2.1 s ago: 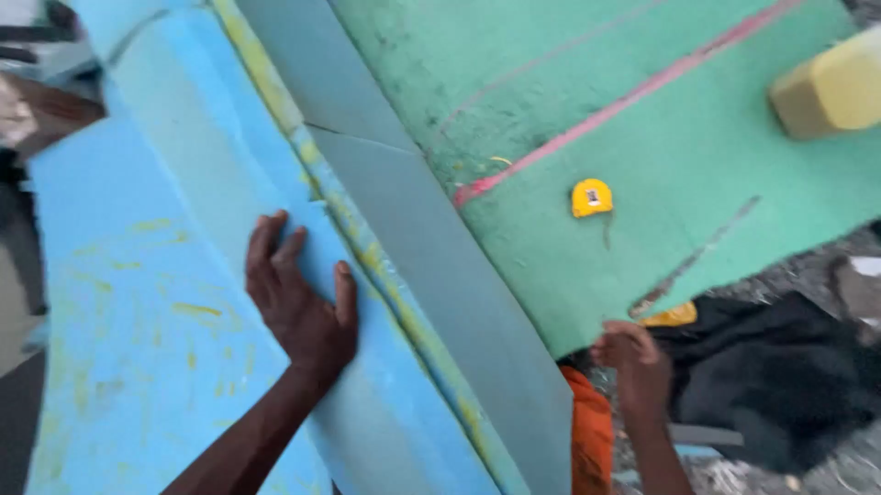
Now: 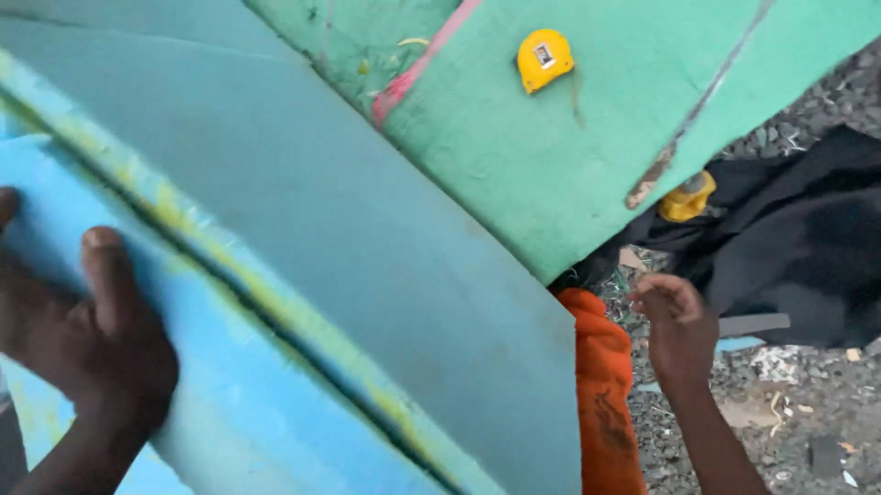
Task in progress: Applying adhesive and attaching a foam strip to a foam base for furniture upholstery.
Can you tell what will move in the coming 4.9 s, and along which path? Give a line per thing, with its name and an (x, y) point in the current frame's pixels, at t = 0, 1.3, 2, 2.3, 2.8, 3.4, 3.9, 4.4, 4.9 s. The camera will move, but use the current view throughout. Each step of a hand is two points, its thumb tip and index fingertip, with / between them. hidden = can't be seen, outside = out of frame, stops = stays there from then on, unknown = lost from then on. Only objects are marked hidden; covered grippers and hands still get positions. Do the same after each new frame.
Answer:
short blue foam strip: (179, 364) outside outside outside outside outside outside outside outside
left hand: (87, 237)/(9, 198) (343, 465)/(370, 419) (372, 428)/(365, 408) (373, 423)/(365, 406) (371, 427)/(365, 409) (376, 424)/(371, 405) (375, 431)/(373, 409) outside outside
right hand: (647, 285)/(640, 284) (342, 470)/(422, 414) (366, 455)/(412, 420) (375, 448)/(413, 418) (403, 467)/(413, 442) outside/(434, 464) outside/(514, 485) outside outside/(494, 489)

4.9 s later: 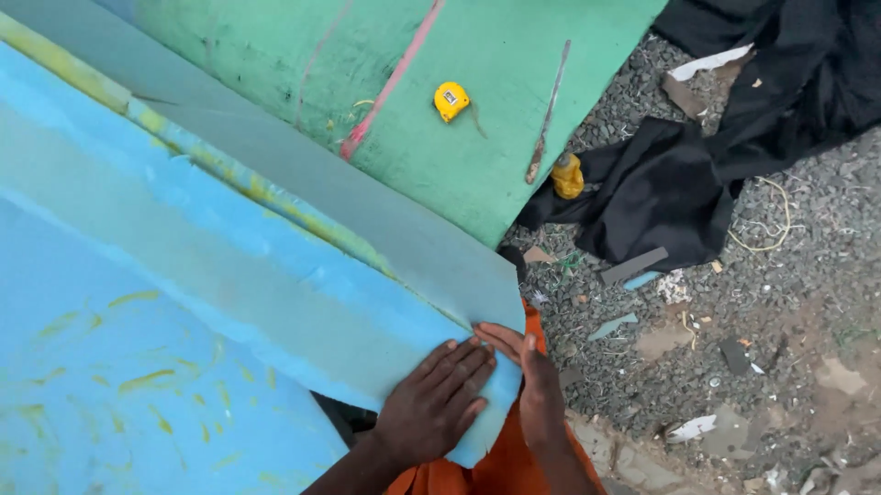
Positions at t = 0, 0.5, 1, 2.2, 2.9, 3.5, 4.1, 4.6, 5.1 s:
short blue foam strip: (193, 247) (203, 250) (206, 269) (204, 280) (205, 266) (208, 263) (182, 252) (171, 214) (177, 213)
left hand: (489, 404)/(496, 362) (495, 404)/(499, 362) (491, 406)/(500, 364) (352, 326)/(349, 282) (363, 317)/(361, 272) (361, 319)/(361, 271) (292, 250)/(296, 199) (299, 219)/(304, 205) (300, 216)/(300, 213)
right hand: (530, 334)/(478, 323) (498, 334)/(463, 316) (529, 298)/(479, 292) (395, 232)/(354, 227) (379, 229)/(364, 219) (339, 353)/(366, 283) (301, 247)/(333, 205) (299, 227)/(326, 210) (299, 220)/(328, 211)

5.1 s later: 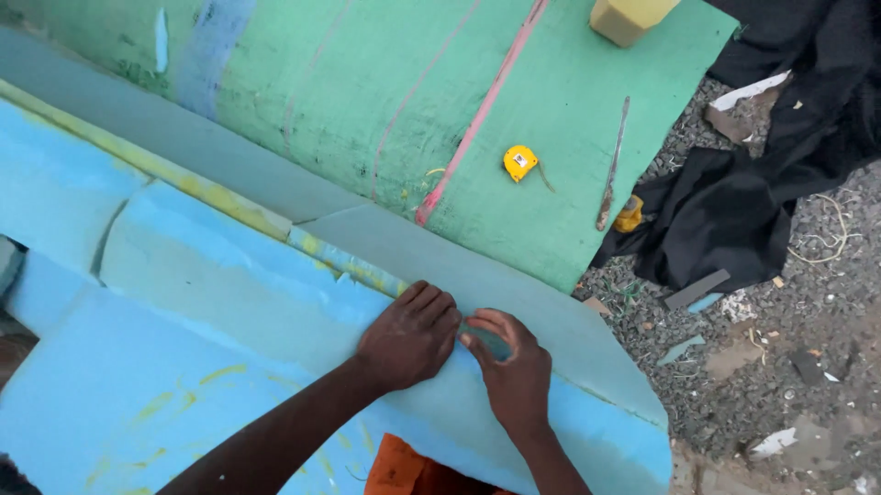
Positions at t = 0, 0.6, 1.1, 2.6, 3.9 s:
left hand: (459, 326)/(454, 321) (459, 329)/(452, 325) (463, 325)/(456, 324) (417, 306)/(412, 302) (367, 294)/(376, 263)
right hand: (463, 332)/(474, 314) (557, 313)/(557, 288) (555, 378)/(574, 330) (421, 319)/(426, 306) (389, 315)/(414, 267)

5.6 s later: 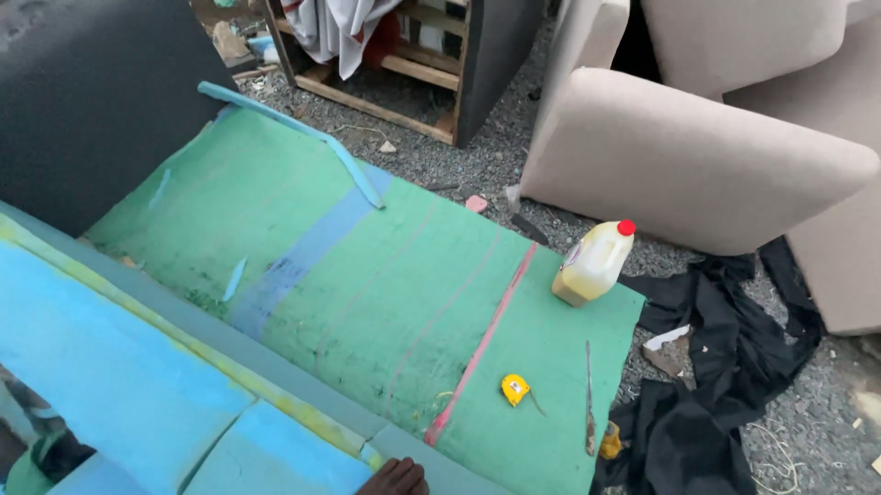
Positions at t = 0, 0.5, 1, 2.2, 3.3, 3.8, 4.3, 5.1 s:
short blue foam strip: (310, 467) (310, 474) (310, 482) outside outside outside outside outside

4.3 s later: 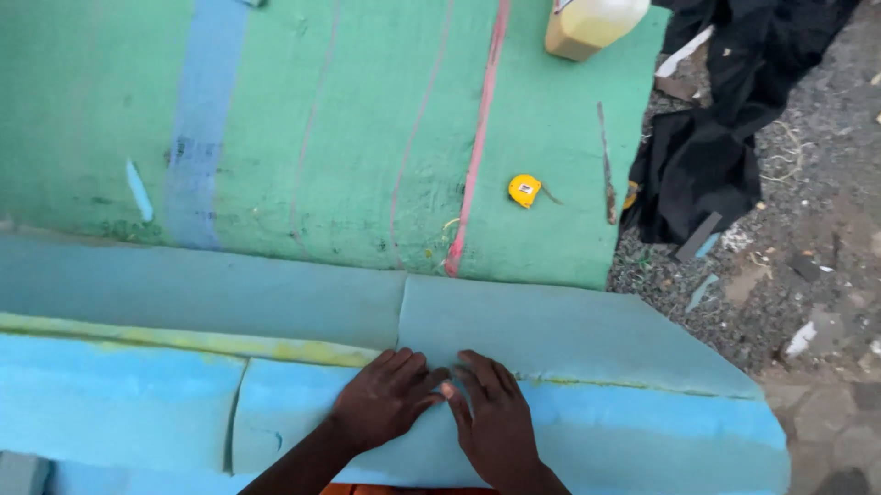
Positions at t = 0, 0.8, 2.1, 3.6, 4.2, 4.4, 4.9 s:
short blue foam strip: (502, 433) (494, 428) (513, 423) (480, 419) (487, 416) (485, 422) (450, 417)
long blue foam strip: (83, 399) (83, 399) (83, 399) (83, 399) (83, 399) (83, 399) outside
left hand: (443, 392)/(444, 371) (354, 360)/(354, 338) (354, 378)/(345, 370) (281, 388)/(283, 343) (295, 376)/(284, 373) (298, 376)/(290, 368) (200, 369)/(207, 340)
right hand: (446, 389)/(454, 371) (375, 353)/(368, 349) (368, 359)/(372, 347) (305, 389)/(312, 348) (303, 393)/(310, 336) (308, 398)/(311, 367) (232, 389)/(247, 336)

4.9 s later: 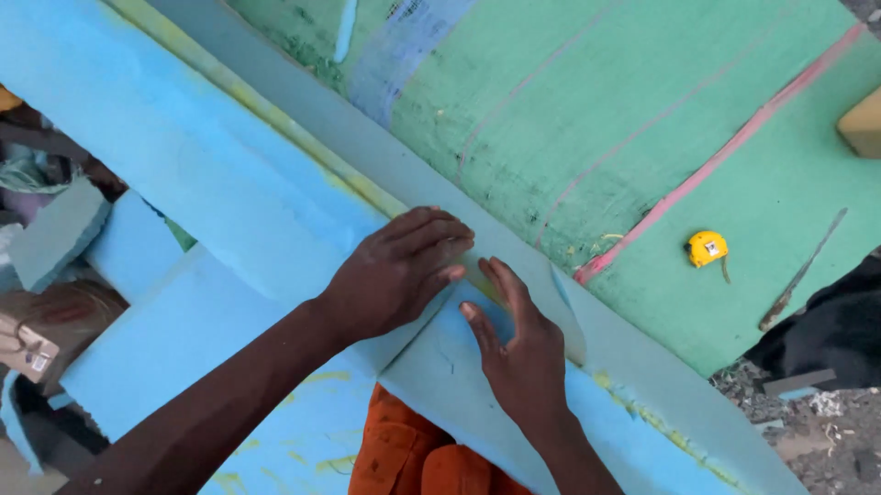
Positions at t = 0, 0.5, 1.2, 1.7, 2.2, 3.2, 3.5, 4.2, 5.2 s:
short blue foam strip: (571, 433) (574, 435) (577, 433) (543, 391) stops
long blue foam strip: (193, 151) (190, 146) (193, 151) (164, 128) (150, 111) (137, 84) (138, 90) (123, 82) (124, 82)
left hand: (463, 275)/(471, 245) (455, 265)/(446, 262) (455, 264)/(446, 262) (394, 224)/(409, 214) (401, 218)/(400, 214) (292, 123)/(286, 135) (292, 127)/(295, 131) (287, 127)/(306, 101) (251, 152)/(245, 91)
right hand: (467, 309)/(489, 259) (448, 314)/(469, 277) (426, 342)/(453, 294) (413, 270)/(429, 222) (383, 252)/(403, 217) (269, 177)/(316, 144) (242, 192)/(285, 141) (436, 305)/(453, 294) (498, 333)/(495, 348)

